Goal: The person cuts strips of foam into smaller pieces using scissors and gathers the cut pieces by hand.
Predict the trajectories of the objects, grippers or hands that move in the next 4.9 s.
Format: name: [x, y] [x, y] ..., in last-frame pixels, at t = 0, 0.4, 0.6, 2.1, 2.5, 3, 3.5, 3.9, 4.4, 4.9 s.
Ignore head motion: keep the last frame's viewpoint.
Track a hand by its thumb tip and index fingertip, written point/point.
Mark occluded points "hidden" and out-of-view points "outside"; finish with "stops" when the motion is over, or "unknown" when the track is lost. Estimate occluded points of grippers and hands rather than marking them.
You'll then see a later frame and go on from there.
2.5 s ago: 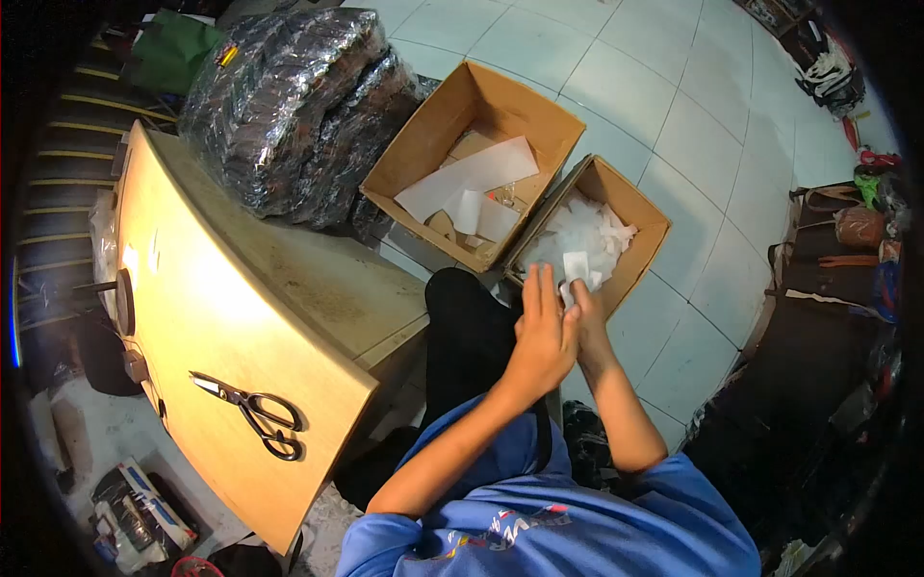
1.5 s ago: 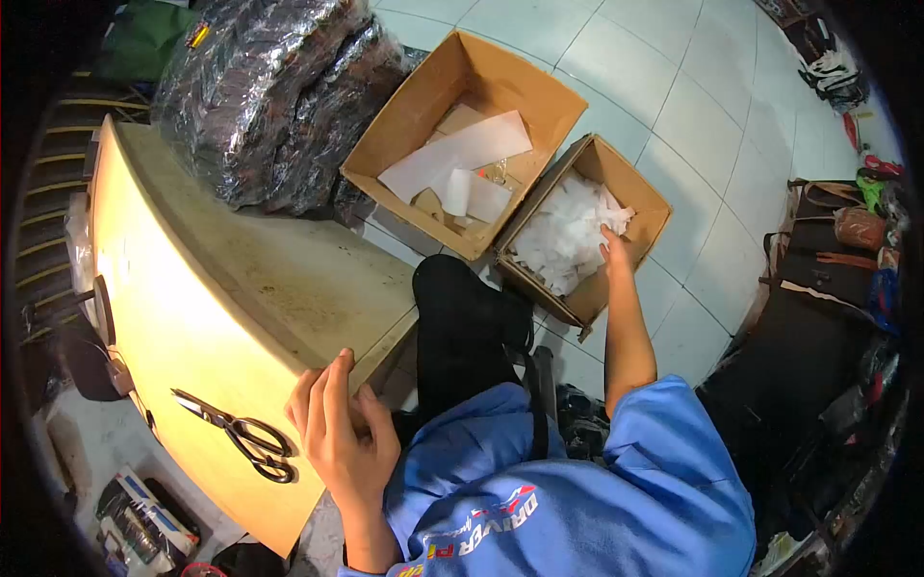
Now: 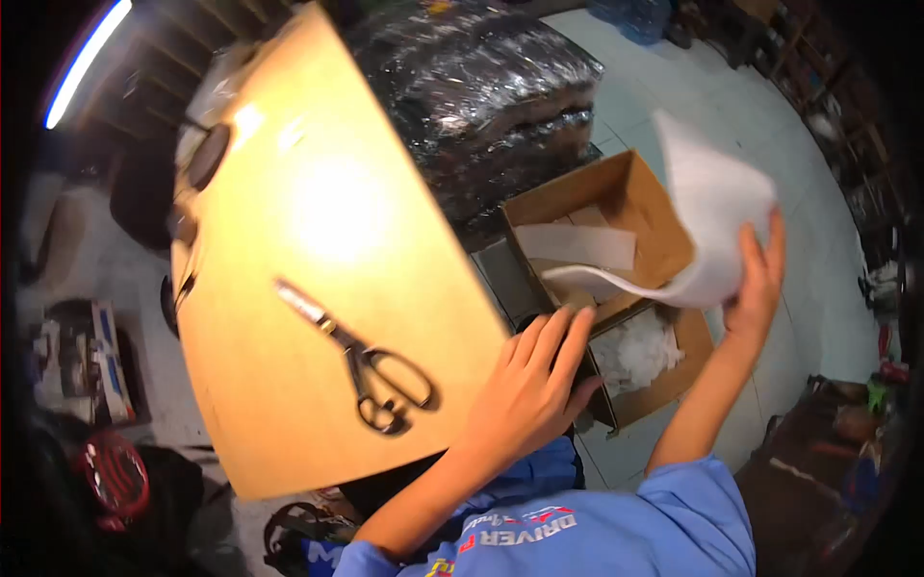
black scissors: [358, 358] [358, 358] hidden [463, 513] [419, 516] [419, 496] [415, 492] [417, 493] [405, 484] [391, 480]
white foam sheet: [710, 231] [429, 484] [234, 343] [250, 377] [260, 375] [277, 369] [283, 368] [304, 362] [301, 388] [310, 378]
left hand: [591, 383]/[583, 312] [451, 534]/[434, 491] [333, 526]/[320, 486] [295, 467]/[303, 444] [312, 468]/[318, 447] [333, 474]/[337, 451] [325, 458]/[338, 445] [317, 435]/[328, 425] [324, 459]/[328, 437] [294, 419]/[305, 411]

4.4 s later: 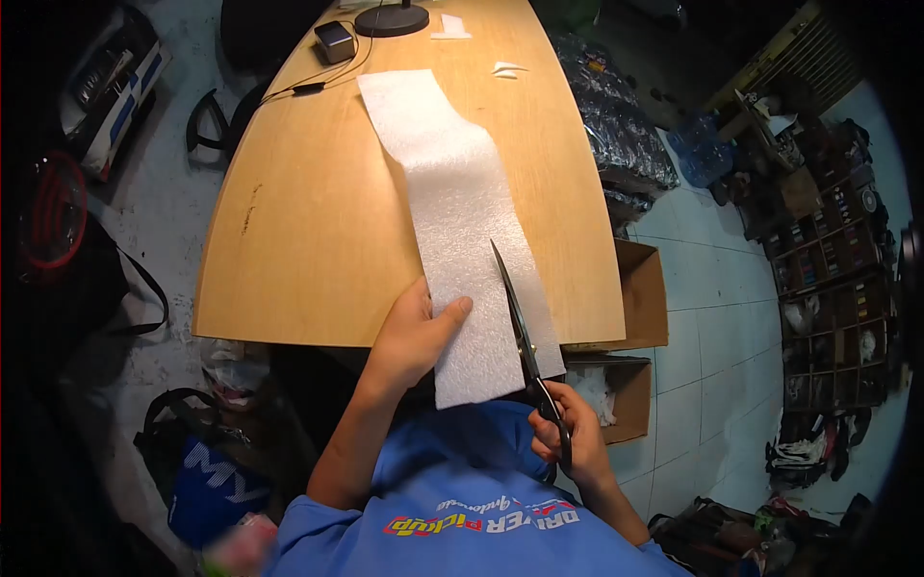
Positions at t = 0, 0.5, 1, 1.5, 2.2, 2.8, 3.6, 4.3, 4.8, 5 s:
black scissors: [528, 358] [523, 347] [518, 334] [504, 323] [491, 274] [477, 257] [452, 216] [426, 175] [429, 142] [428, 135]
white foam sheet: [465, 231] [459, 232] [456, 237] [448, 236] [448, 230] [434, 228] [418, 228] [412, 218] stops
left hand: [469, 300]/[471, 285] [444, 252]/[439, 255] [448, 259]/[450, 261] [415, 209]/[414, 199] [429, 224]/[420, 210] [401, 170]/[394, 179] [399, 193]/[393, 195] [369, 116]/[365, 131] [380, 114]/[366, 122] [381, 115]/[369, 123]
right hand: [531, 427]/[534, 391] [519, 419]/[522, 382] [516, 401]/[523, 367] [498, 394]/[508, 359] [492, 325]/[499, 313] [477, 300]/[483, 293] [448, 245]/[458, 252] [417, 224]/[434, 222] [421, 178]/[439, 184] [420, 163]/[431, 170]

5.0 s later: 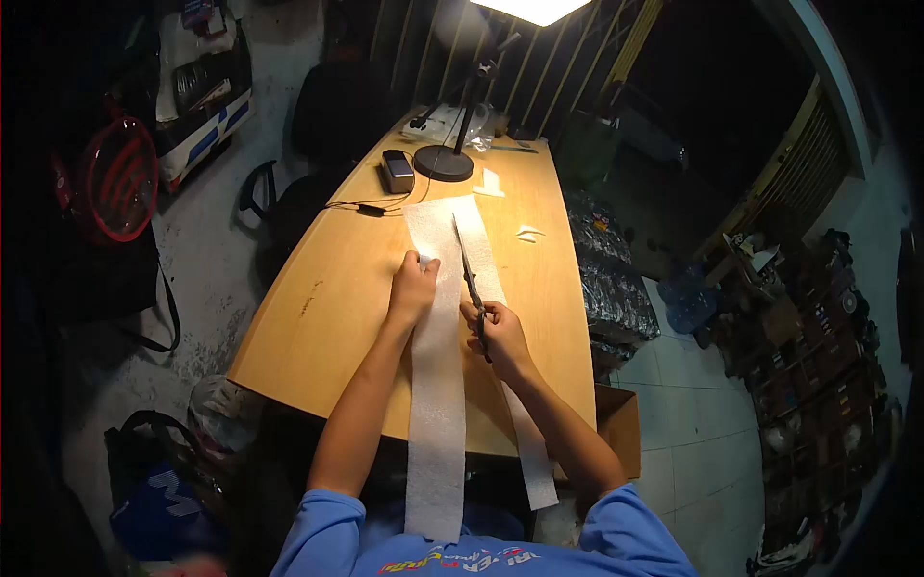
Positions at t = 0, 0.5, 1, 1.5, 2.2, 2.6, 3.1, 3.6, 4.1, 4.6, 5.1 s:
black scissors: [472, 288] [462, 264] [456, 255] [471, 262] [517, 283] [531, 490] [490, 477] [477, 469] [477, 463] [480, 450] [470, 442]
white foam sheet: [437, 346] [428, 345] [424, 347] [443, 340] [441, 337] [456, 320] [461, 328] [447, 333] [440, 337] [445, 344] [440, 345]
left hand: [435, 260]/[423, 262] [433, 263]/[420, 260] [427, 262]/[414, 258] [416, 242]/[412, 238] [431, 411]/[423, 394] [454, 390]/[448, 386] [467, 412]/[461, 401] [443, 388]/[443, 396] [431, 370]/[435, 387] [443, 382]/[438, 399] [433, 356]/[425, 377]
right hand: [464, 309]/[468, 315] [455, 279]/[460, 290] [450, 261]/[460, 280] [457, 293]/[470, 294] [514, 312]/[517, 327] [538, 547]/[530, 519] [486, 521]/[489, 504] [468, 514]/[476, 497] [470, 507]/[479, 489] [474, 490]/[480, 476] [465, 483]/[471, 472]

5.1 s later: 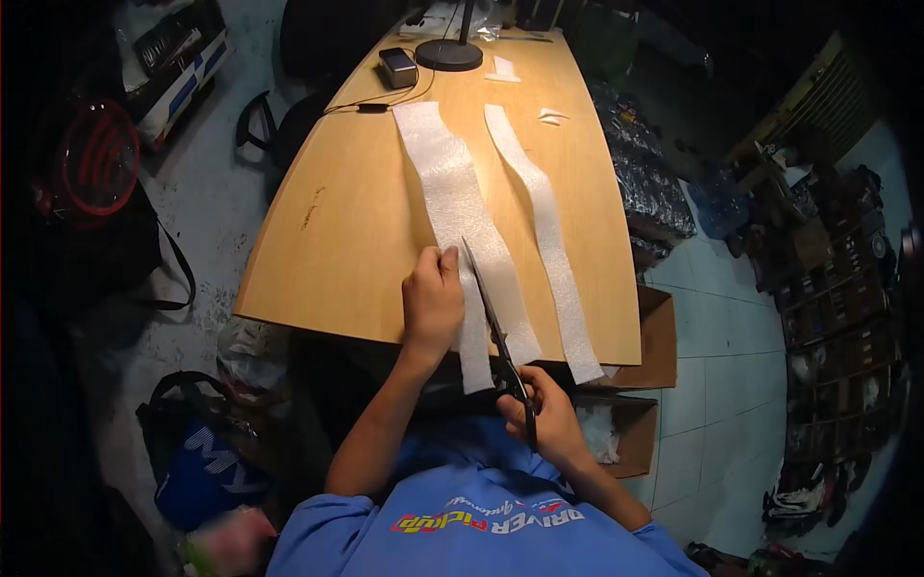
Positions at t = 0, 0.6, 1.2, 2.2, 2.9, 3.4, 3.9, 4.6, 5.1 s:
black scissors: [501, 346] [503, 328] [494, 320] [488, 295] [470, 282] [476, 261] [460, 256] [450, 244] [450, 223]
white foam sheet: [459, 234] [449, 244] [457, 247] [460, 257] [449, 260] [446, 273] [444, 265] [436, 264] [413, 282]
left hand: [452, 247]/[445, 273] [427, 227]/[437, 256] [433, 220]/[436, 244] [431, 208]/[428, 222] [412, 197]/[415, 215] [430, 206]/[432, 226] [403, 171]/[412, 190] [386, 153]/[399, 172] [391, 166]/[399, 194]
right hand: [497, 398]/[505, 383] [502, 382]/[508, 365] [491, 373]/[497, 358] [481, 341]/[494, 339] [467, 332]/[483, 329] [472, 298]/[485, 300] [457, 301]/[472, 299] [444, 297]/[465, 292] [446, 281]/[470, 261]

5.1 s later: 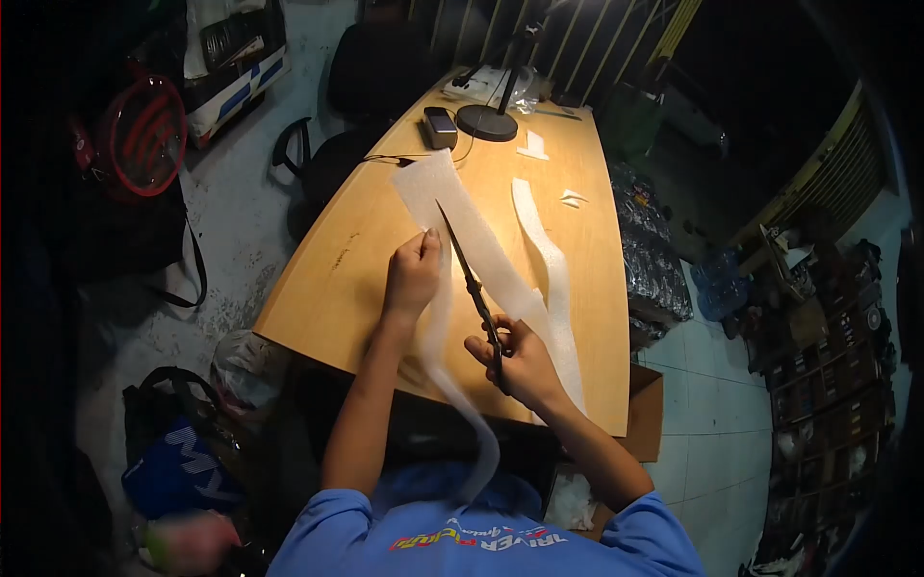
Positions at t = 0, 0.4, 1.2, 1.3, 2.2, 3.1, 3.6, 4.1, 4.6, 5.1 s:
black scissors: [475, 293] [470, 287] [457, 273] [457, 269] [490, 199] [542, 327] [518, 342] [627, 282] [534, 379] [498, 351]
white foam sheet: [433, 339] [441, 331] [429, 336] [425, 336] [443, 312] [412, 259] [388, 327] [482, 347] [422, 258] [431, 293]
left hand: [431, 231]/[432, 257] [429, 199]/[436, 224] [422, 197]/[426, 216] [423, 196]/[426, 216] [460, 188]/[456, 203] [467, 218]/[458, 234] [449, 289]/[445, 299] [464, 354]/[459, 358] [417, 263]/[418, 265] [427, 294]/[425, 301]
right hand: [466, 344]/[487, 328] [458, 339]/[476, 325] [441, 314]/[458, 315] [441, 308]/[458, 311] [460, 244]/[475, 239] [548, 415]/[543, 366] [511, 399]/[517, 378] [586, 323]/[602, 305] [546, 448]/[531, 406] [497, 415]/[498, 390]

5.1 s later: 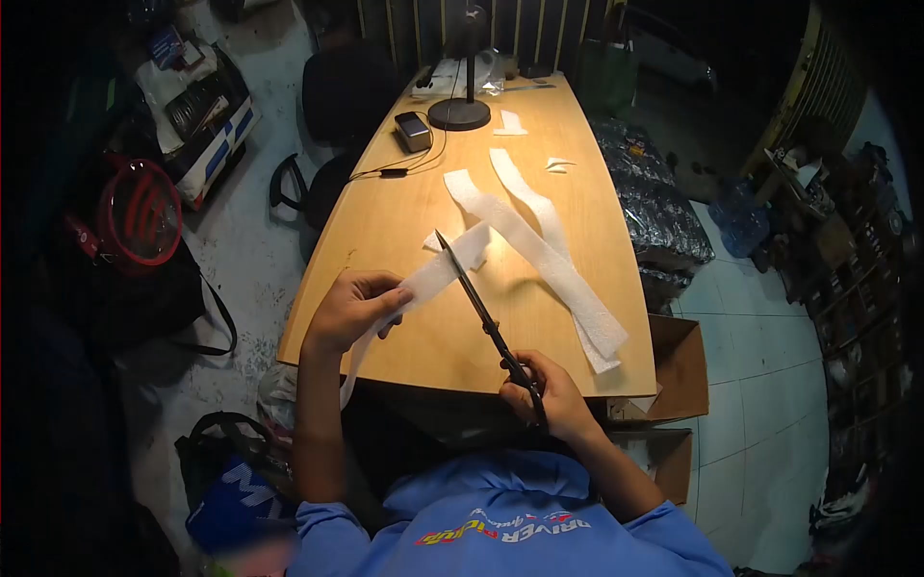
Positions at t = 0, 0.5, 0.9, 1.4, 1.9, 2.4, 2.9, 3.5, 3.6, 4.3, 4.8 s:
black scissors: [492, 330] [527, 282] [568, 282] [514, 341] [535, 299] [563, 293] [515, 334] [540, 278] [565, 265] [505, 342] [563, 346]
white foam sheet: [414, 288] [464, 351] [430, 297] [440, 292] [473, 354] [432, 273] [442, 288] [489, 358] [489, 342] [451, 288] [374, 239]
left hand: [409, 291]/[413, 297] [463, 351]/[467, 347] [417, 303]/[422, 301] [428, 298]/[432, 296] [470, 354]/[479, 332] [410, 294]/[415, 302] [435, 292]/[437, 305] [483, 361]/[497, 333] [467, 353]/[474, 345] [445, 294]/[449, 301] [380, 251]/[368, 237]
right hand: [499, 393]/[503, 368] [506, 340]/[521, 319] [549, 347]/[561, 317] [522, 413]/[527, 372] [514, 361]/[534, 336] [549, 359]/[560, 324] [518, 399]/[526, 368] [522, 340]/[540, 315] [536, 325]/[554, 301] [509, 409]/[518, 376] [561, 395]/[560, 377]

